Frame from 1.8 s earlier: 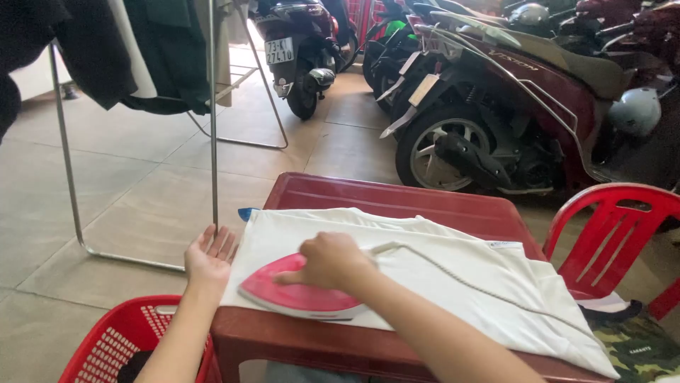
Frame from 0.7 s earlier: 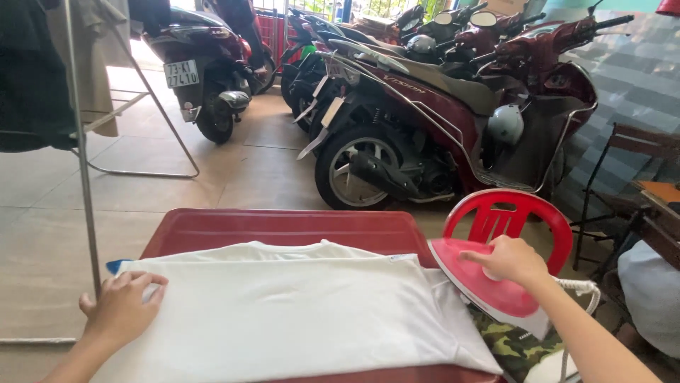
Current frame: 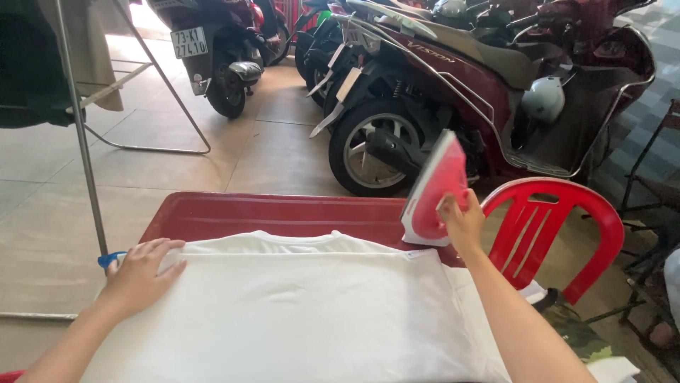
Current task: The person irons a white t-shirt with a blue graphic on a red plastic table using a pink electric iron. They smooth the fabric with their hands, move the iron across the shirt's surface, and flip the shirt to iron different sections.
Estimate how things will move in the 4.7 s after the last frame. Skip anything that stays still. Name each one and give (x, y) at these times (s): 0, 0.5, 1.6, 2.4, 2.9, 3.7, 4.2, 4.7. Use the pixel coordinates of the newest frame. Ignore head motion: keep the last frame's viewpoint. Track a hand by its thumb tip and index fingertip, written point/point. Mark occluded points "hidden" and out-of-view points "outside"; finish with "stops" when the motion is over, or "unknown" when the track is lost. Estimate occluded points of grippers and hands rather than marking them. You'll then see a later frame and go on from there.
pink electric iron: (438, 194) (450, 200) (450, 200) (450, 200) (450, 200) (450, 200) (450, 194) (535, 205)
white t-shirt with blue graphic: (292, 311) (292, 311) (265, 232) (254, 312) (259, 310) (269, 298) (279, 295) (279, 299)
left hand: (183, 262)/(184, 246) (161, 263)/(149, 243) (135, 196)/(138, 186) (16, 373)/(27, 361) (208, 292)/(217, 267) (257, 284)/(268, 261) (380, 380)/(394, 339) outside/(474, 337)
right hand: (447, 188)/(449, 201) (454, 229)/(467, 226) (382, 180)/(378, 180) outside/(449, 379) (344, 293)/(346, 269) (432, 215)/(457, 208) (459, 193)/(466, 187) (514, 177)/(544, 165)

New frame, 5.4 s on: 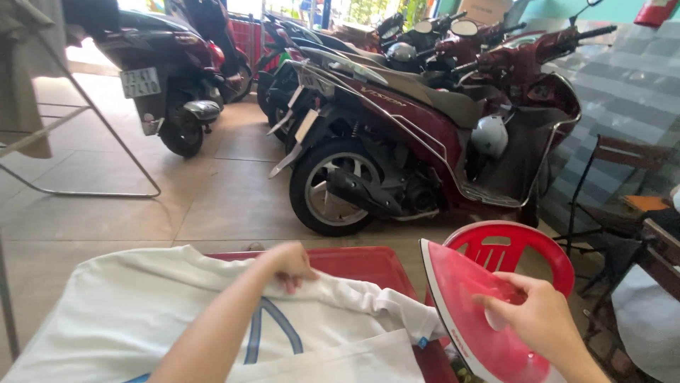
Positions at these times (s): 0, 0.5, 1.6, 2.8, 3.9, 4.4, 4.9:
pink electric iron: (482, 314) (470, 311) (456, 321) (379, 380) outside outside outside
white t-shirt with blue graphic: (239, 330) (244, 315) (235, 349) (236, 378) outside outside (225, 363)
left hand: (318, 278)/(305, 282) (360, 272)/(371, 245) outside (48, 357)/(39, 325) (228, 358)/(246, 326) (215, 372)/(234, 329) (215, 276)/(223, 254)
right hand: (474, 300)/(491, 278) (467, 307)/(485, 289) (452, 302)/(465, 280) (376, 362)/(370, 321) outside/(297, 380) outside/(294, 380) outside

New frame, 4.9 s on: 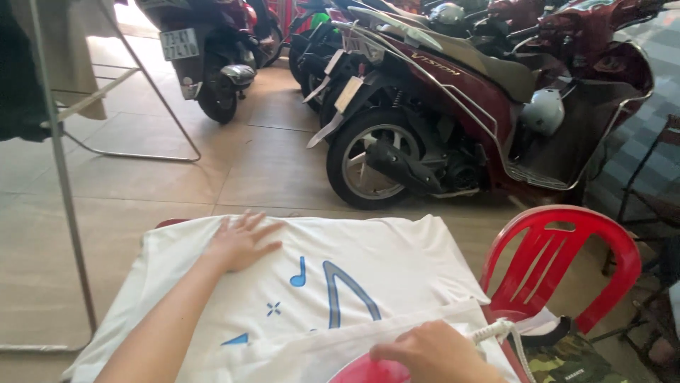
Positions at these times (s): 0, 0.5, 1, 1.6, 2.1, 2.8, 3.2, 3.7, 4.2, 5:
pink electric iron: (391, 370) (391, 339) (378, 344) (370, 352) (376, 374) (411, 378) (393, 369) (381, 371) outside outside
white t-shirt with blue graphic: (292, 324) (293, 311) (294, 318) (296, 325) (296, 333) (297, 347) (298, 353) (295, 352) stops
left hand: (282, 243)/(284, 223) (318, 209)/(309, 214) (270, 210)/(260, 205) (173, 215)/(167, 215) (257, 333)/(272, 300) (278, 342)/(274, 323) (260, 344)/(252, 340) (259, 343)/(248, 340) (257, 342)/(246, 340) (255, 347)/(246, 343)
right hand: (387, 379)/(376, 364) (377, 359)/(381, 343) (388, 356)/(391, 341) (353, 374)/(387, 346) outside/(380, 356) (365, 367)/(406, 353) (356, 368)/(398, 345) (342, 370)/(382, 351) (343, 356)/(373, 359) outside

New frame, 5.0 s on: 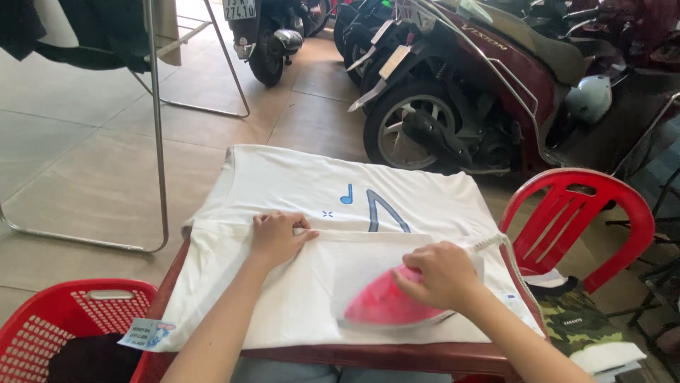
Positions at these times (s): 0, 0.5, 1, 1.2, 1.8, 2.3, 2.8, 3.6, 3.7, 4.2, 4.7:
pink electric iron: (404, 296) (406, 281) (405, 268) (392, 286) (382, 271) (376, 262) (371, 253) (356, 276) (359, 263) (352, 254) (343, 251)
left hand: (316, 233)/(308, 232) (316, 234)/(307, 232) (313, 232)/(306, 231) (313, 232)/(306, 231) (312, 231)/(305, 230) (284, 213)/(274, 210) (208, 212)/(183, 205) (200, 219)/(205, 207) (201, 217)/(207, 207) (180, 215)/(169, 202) (197, 219)/(193, 217)
right hand: (395, 279)/(419, 279) (391, 254)/(417, 267) (394, 235)/(410, 252) (385, 262)/(404, 269) (369, 246)/(389, 253) (352, 235)/(382, 247) (336, 225)/(374, 238) (332, 275)/(364, 256) (326, 256)/(359, 245) (317, 241)/(353, 239) (308, 239)/(346, 231)

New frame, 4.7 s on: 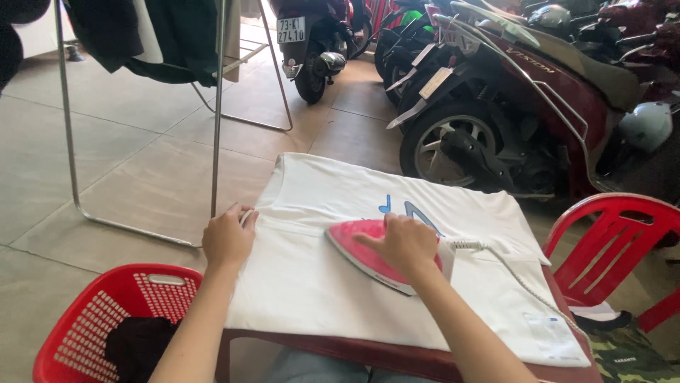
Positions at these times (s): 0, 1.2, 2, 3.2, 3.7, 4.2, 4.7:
pink electric iron: (386, 253) (358, 255) (333, 258) (316, 239) (312, 238) (312, 238) (308, 244)
right hand: (353, 239)/(389, 235) (325, 244)/(358, 235) (305, 238)/(331, 237) (282, 230)/(320, 218) (277, 233)/(315, 221) (275, 234)/(313, 221) (274, 247)/(310, 226)

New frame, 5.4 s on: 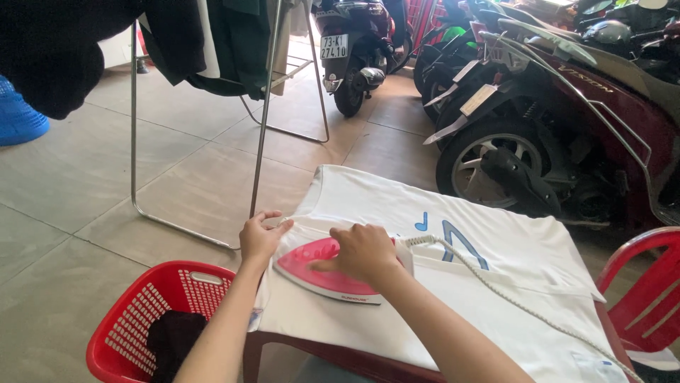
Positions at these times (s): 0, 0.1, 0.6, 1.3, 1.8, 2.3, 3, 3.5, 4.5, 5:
pink electric iron: (340, 268) (337, 273) (338, 276) (342, 271) (337, 281) (334, 281) (331, 302) (333, 302) (339, 256) (366, 244)
left hand: (293, 223)/(280, 216) (291, 222)/(279, 216) (257, 289)/(245, 307) (251, 315)/(253, 315) (251, 313)/(250, 318) (251, 314)/(246, 319) (250, 311)/(245, 308) (248, 311)/(244, 309) (246, 310)/(230, 318) (245, 309)/(231, 319)
right hand: (307, 269)/(339, 242) (306, 279)/(336, 247) (303, 277)/(342, 256) (306, 274)/(342, 248) (303, 288)/(342, 264) (300, 291)/(342, 265) (307, 322)/(339, 278) (303, 319)/(345, 283) (303, 247)/(345, 237) (329, 233)/(369, 223)

